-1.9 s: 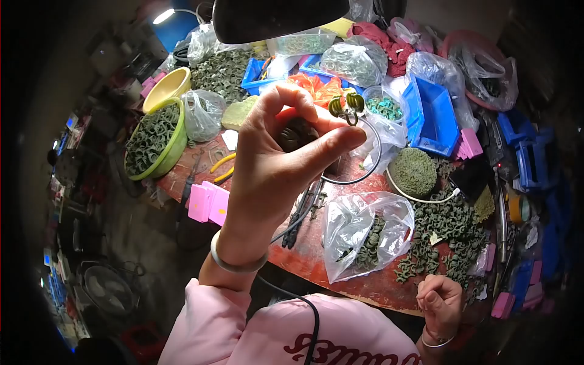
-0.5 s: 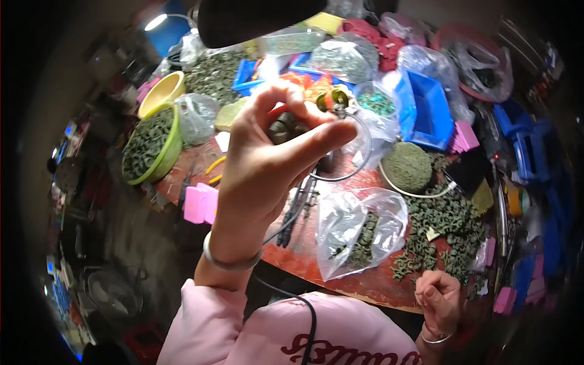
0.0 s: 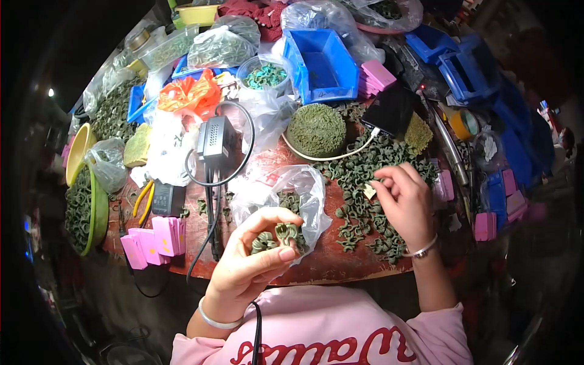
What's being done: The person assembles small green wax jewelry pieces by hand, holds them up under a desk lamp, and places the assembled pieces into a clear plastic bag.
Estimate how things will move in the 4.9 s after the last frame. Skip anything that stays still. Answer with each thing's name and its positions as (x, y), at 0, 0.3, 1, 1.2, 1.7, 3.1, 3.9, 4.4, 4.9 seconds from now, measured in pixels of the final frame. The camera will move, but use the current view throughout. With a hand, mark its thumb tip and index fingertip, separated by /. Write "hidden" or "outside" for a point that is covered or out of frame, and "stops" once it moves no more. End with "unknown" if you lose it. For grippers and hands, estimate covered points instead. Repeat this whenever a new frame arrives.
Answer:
bunch of green wax pieces: (265, 244) (270, 244) (284, 234) (275, 231) (146, 190) (165, 220) (170, 231) (172, 215) (175, 211)
green wax jewelry piece: hidden hidden (318, 219) (314, 218) (162, 145) (187, 186) (194, 206) (196, 194) (200, 192)
silver metal rings: hidden hidden hidden hidden hidden (429, 89) (351, 68) (340, 72) (344, 87)
left hand: (290, 254)/(295, 218) (294, 252)/(294, 223) (310, 241)/(312, 232) (307, 236)/(302, 225) (170, 180)/(163, 169) (194, 216)/(177, 204) (195, 233)/(178, 224) (196, 218)/(181, 210) (199, 214)/(185, 207)
right hand: (380, 183)/(381, 177) (365, 180)/(365, 171) (337, 241)/(324, 225) (338, 238)/(325, 222) (340, 234)/(337, 215) (457, 74)/(427, 65) (348, 54)/(333, 56) (341, 76)/(323, 62) (346, 102)/(322, 63)

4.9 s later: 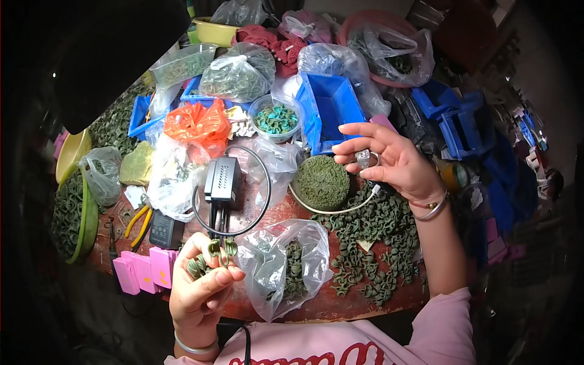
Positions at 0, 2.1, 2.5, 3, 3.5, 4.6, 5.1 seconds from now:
silver metal rings: (364, 159) (360, 167) (362, 166) (361, 168) (359, 166) (345, 127) (339, 124)
right hand: (365, 175)/(346, 130) (360, 180)/(348, 148) (359, 177)/(350, 145) (359, 180)/(349, 145) (358, 177)/(348, 146) (346, 130)/(341, 121) (347, 124)/(341, 122)

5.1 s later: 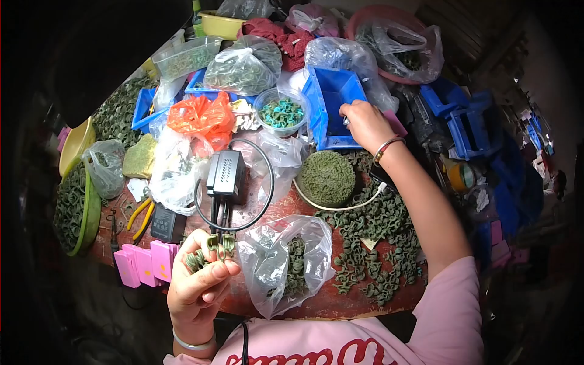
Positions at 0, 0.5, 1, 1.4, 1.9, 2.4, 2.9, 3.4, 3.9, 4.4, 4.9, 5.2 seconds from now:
bunch of green wax pieces: (196, 261) (197, 261) (197, 261) (210, 269) (210, 279) (233, 259) (196, 225) (191, 229) (190, 230) (182, 233) stops
green wax jewelry piece: (221, 244) (221, 244) (222, 245) (236, 254) (238, 263) (265, 241) (221, 198) (226, 186) (226, 184) (217, 184) (213, 181) (216, 177)
right hand: (354, 119)/(348, 117) (349, 115)/(347, 117) (352, 123)/(363, 126) outside outside (401, 291)/(429, 307) (371, 291)/(398, 302) stops

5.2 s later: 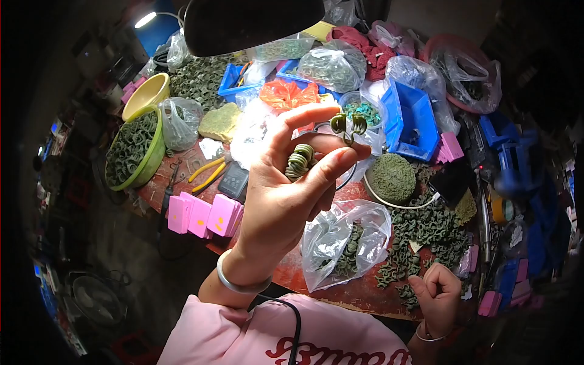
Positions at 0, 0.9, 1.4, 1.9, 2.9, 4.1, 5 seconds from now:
bunch of green wax pieces: (300, 162) (352, 263) (352, 261) (379, 242) (332, 152) (352, 162) (348, 233)
green wax jewelry piece: hidden hidden (440, 250) (442, 247) (377, 123) (402, 137) hidden
left hand: (350, 153)/(334, 113) (361, 241)/(357, 249) (361, 242)/(356, 249) (400, 252)/(396, 247) (383, 151)/(365, 131) (399, 164)/(384, 137) (368, 236)/(346, 231)
right hand: (411, 279)/(432, 292) (439, 249)/(453, 238) (441, 255)/(445, 252) (450, 247)/(444, 243) (441, 251)/(446, 248) (457, 190)/(455, 180) (487, 267)/(488, 268)

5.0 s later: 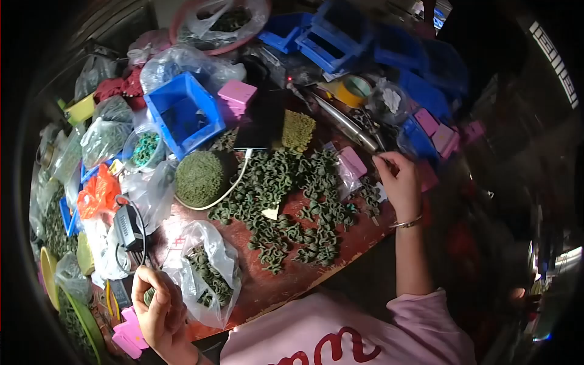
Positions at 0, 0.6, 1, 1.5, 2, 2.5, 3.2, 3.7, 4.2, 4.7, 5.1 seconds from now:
bunch of green wax pieces: (150, 297) (163, 296) (162, 291) (167, 285) (103, 267) (66, 279) (85, 275) (79, 281) (82, 275) (144, 277) (163, 283)
green wax jewelry piece: hidden hidden hidden hidden (102, 233) (48, 229) (71, 241) (63, 248) (68, 235) (145, 246) (162, 251)
left hand: (160, 289)/(157, 290) (174, 290)/(172, 291) (174, 287)/(173, 287) (190, 277)/(192, 274) (111, 253)/(112, 240) (64, 253)/(45, 232) (80, 250)/(76, 239) (69, 256)/(65, 242) (75, 251)/(67, 226) (160, 263)/(139, 237) (179, 263)/(153, 246)
right hand: (370, 162)/(374, 161) (323, 171)/(332, 165) (330, 172)/(334, 170) (296, 170)/(298, 165) (205, 254)/(203, 225) (315, 183)/(322, 167) (319, 185)/(324, 180) (319, 183)/(325, 182) (310, 171)/(317, 168) (191, 228)/(187, 216) (170, 249)/(159, 239)

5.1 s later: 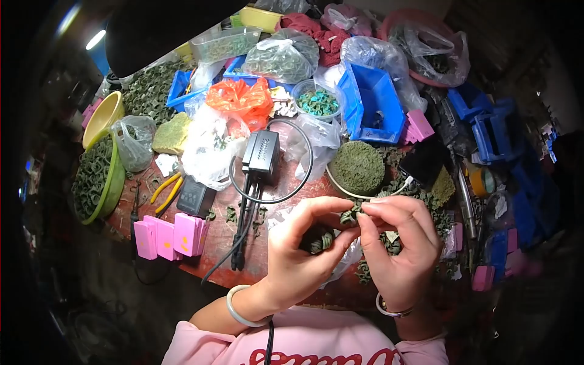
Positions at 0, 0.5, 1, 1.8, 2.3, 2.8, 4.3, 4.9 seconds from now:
bunch of green wax pieces: (318, 240) (320, 244) (322, 202) (265, 147) (224, 146) (213, 147) (201, 157) (368, 241)
green wax jewelry piece: (351, 214) (351, 215) (382, 198) (329, 96) (266, 85) (246, 90) (254, 90) hidden
left hand: (352, 233)/(345, 204) (346, 233)/(345, 206) (348, 216)/(348, 191) (333, 132)/(330, 122) (272, 112)/(268, 106) (248, 122)/(255, 107) (228, 131)/(246, 102) (357, 232)/(367, 212)
right hand: (365, 219)/(372, 206) (361, 220)/(369, 206) (408, 199)/(408, 182) (390, 219)/(410, 195) (398, 227)/(409, 209) (395, 232)/(404, 213) (433, 231)/(436, 222) (444, 236)/(450, 228)

